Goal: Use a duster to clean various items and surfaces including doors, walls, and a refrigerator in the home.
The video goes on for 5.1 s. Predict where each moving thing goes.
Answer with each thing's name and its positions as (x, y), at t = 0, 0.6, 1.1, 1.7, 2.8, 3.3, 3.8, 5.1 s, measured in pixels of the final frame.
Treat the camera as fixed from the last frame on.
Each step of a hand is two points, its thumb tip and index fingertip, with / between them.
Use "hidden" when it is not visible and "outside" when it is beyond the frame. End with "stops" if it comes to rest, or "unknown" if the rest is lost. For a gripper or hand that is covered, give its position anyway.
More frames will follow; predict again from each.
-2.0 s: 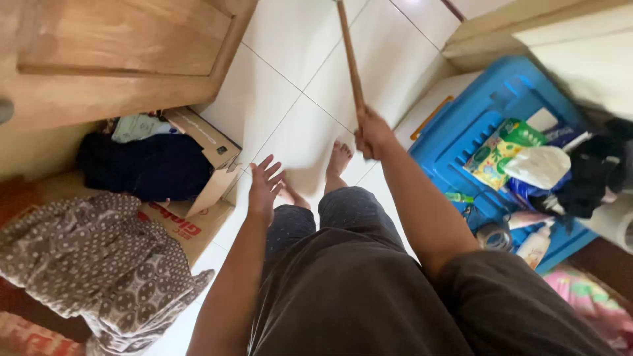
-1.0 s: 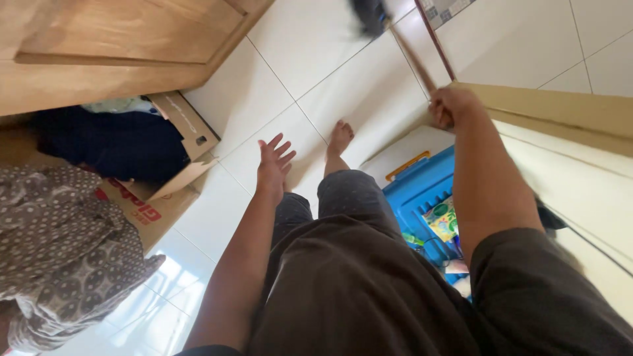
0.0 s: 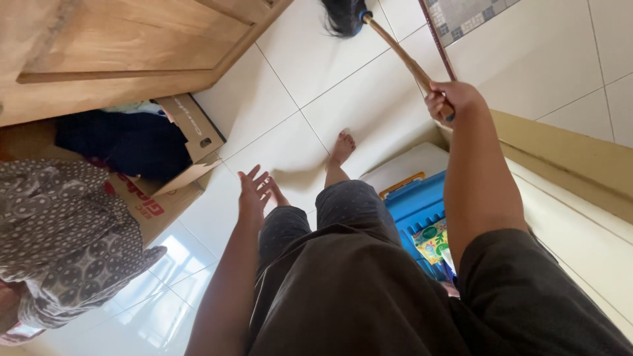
broom with wooden handle and black bristles: (388, 40) (420, 75) (202, 201) (198, 281) (198, 218) (213, 191) (266, 12) (207, 131)
wooden panel door with metal handle: (124, 49) (124, 49) outside outside (430, 84) stops
left hand: (239, 173)/(259, 166) (37, 217)/(71, 181) outside (6, 205)/(17, 185) (74, 229)/(97, 214) (74, 197)/(100, 187) (100, 129)/(126, 122) (105, 179)/(128, 176)
right hand: (430, 85)/(435, 91) (385, 110)/(384, 112) (211, 229)/(213, 231) (209, 304)/(213, 308) (199, 246)/(203, 247) (218, 229)/(217, 234) (282, 86)/(285, 80) (224, 199)/(230, 192)

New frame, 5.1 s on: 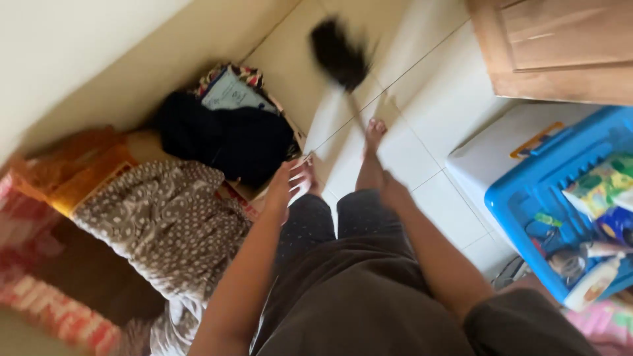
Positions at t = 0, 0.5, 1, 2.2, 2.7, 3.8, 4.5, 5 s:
broom with wooden handle and black bristles: (356, 107) (292, 116) (413, 205) (458, 236) (543, 244) (560, 225) (498, 250) (421, 293)
wooden panel door with metal handle: (559, 44) (559, 44) (559, 44) (559, 44) (559, 44) outside (627, 3) (519, 57)
left hand: (284, 164)/(299, 161) (269, 189)/(279, 182) (338, 210)/(349, 206) outside/(621, 260) outside outside outside (488, 231)/(478, 201)
right hand: (382, 178)/(384, 170) (316, 164)/(315, 176) (419, 269)/(410, 263) (440, 267)/(437, 268) (516, 258)/(515, 261) (561, 237)/(560, 238) (461, 276)/(458, 281) (434, 314)/(431, 315)

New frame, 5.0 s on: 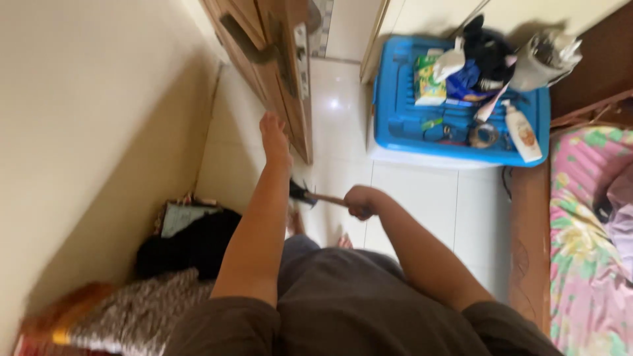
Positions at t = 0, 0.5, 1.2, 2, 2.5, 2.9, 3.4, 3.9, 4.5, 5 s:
broom with wooden handle and black bristles: (322, 198) (321, 210) (257, 175) (210, 173) (201, 169) (211, 165) (246, 192) (306, 126) (370, 200) (383, 267)
wooden panel door with metal handle: (267, 59) (226, 77) (162, 55) (128, 83) (105, 92) (109, 100) (163, 164) stops
left hand: (272, 114)/(270, 112) (245, 152)/(247, 147) (197, 139)/(202, 132) (109, 151)/(109, 145) (63, 139)/(51, 146) (68, 131)/(44, 147) (165, 161)/(151, 167) (242, 205)/(229, 210) (300, 230)/(290, 225) (301, 290)/(296, 285)
right hand: (348, 206)/(347, 208) (340, 213)/(339, 215) (279, 187)/(277, 192) (226, 182)/(228, 184) (218, 178)/(221, 181) (232, 180)/(236, 183) (285, 214)/(284, 210) (327, 158)/(330, 149) (389, 243)/(391, 238) (370, 289)/(370, 288)

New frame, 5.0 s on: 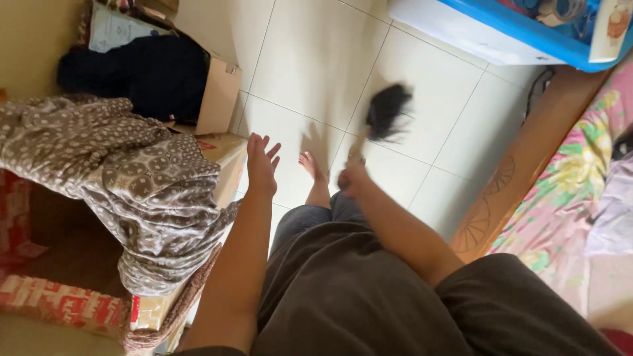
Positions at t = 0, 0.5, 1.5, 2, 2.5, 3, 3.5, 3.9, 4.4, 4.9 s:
broom with wooden handle and black bristles: (364, 136) outside outside outside outside outside outside outside outside outside
left hand: (255, 136)/(252, 131) (229, 118)/(229, 113) outside outside outside outside outside outside outside outside
right hand: (342, 157)/(342, 156) (361, 76)/(361, 81) outside outside outside outside outside outside outside outside

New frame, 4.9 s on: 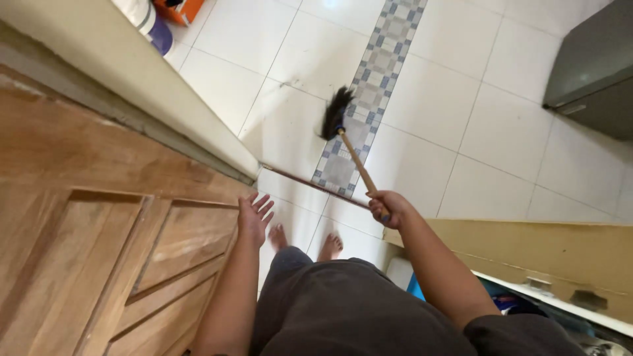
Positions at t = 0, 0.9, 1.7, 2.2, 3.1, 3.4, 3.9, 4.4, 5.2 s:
broom with wooden handle and black bristles: (349, 146) (227, 84) (314, 56) (284, 114) (330, 14) outside outside (247, 10) outside
left hand: (240, 192)/(258, 188) (214, 72)/(221, 78) (244, 70)/(250, 78) (236, 89)/(243, 99) (260, 15)/(266, 27) outside outside outside outside
right hand: (370, 192)/(372, 193) (250, 115)/(254, 118) (324, 102)/(328, 101) (305, 148)/(310, 151) (344, 43)/(346, 45) outside (248, 8)/(250, 8) (277, 22)/(278, 28) outside

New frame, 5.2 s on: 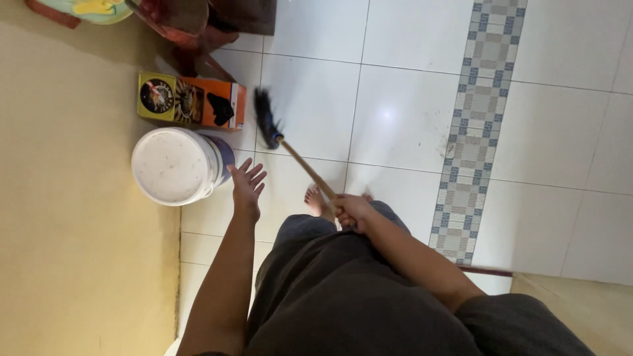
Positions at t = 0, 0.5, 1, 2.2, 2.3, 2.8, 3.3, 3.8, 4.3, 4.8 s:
broom with wooden handle and black bristles: (295, 154) (396, 120) (373, 31) outside outside (396, 50) outside (401, 13) outside outside
left hand: (229, 163)/(251, 157) (245, 115)/(264, 116) (278, 46)/(295, 55) outside outside outside outside outside outside outside
right hand: (334, 200)/(329, 196) (413, 167)/(416, 174) (376, 95)/(375, 99) (307, 5)/(307, 10) (294, 12)/(292, 18) (386, 89)/(382, 91) (347, 15)/(346, 19) (389, 54)/(384, 56) outside outside

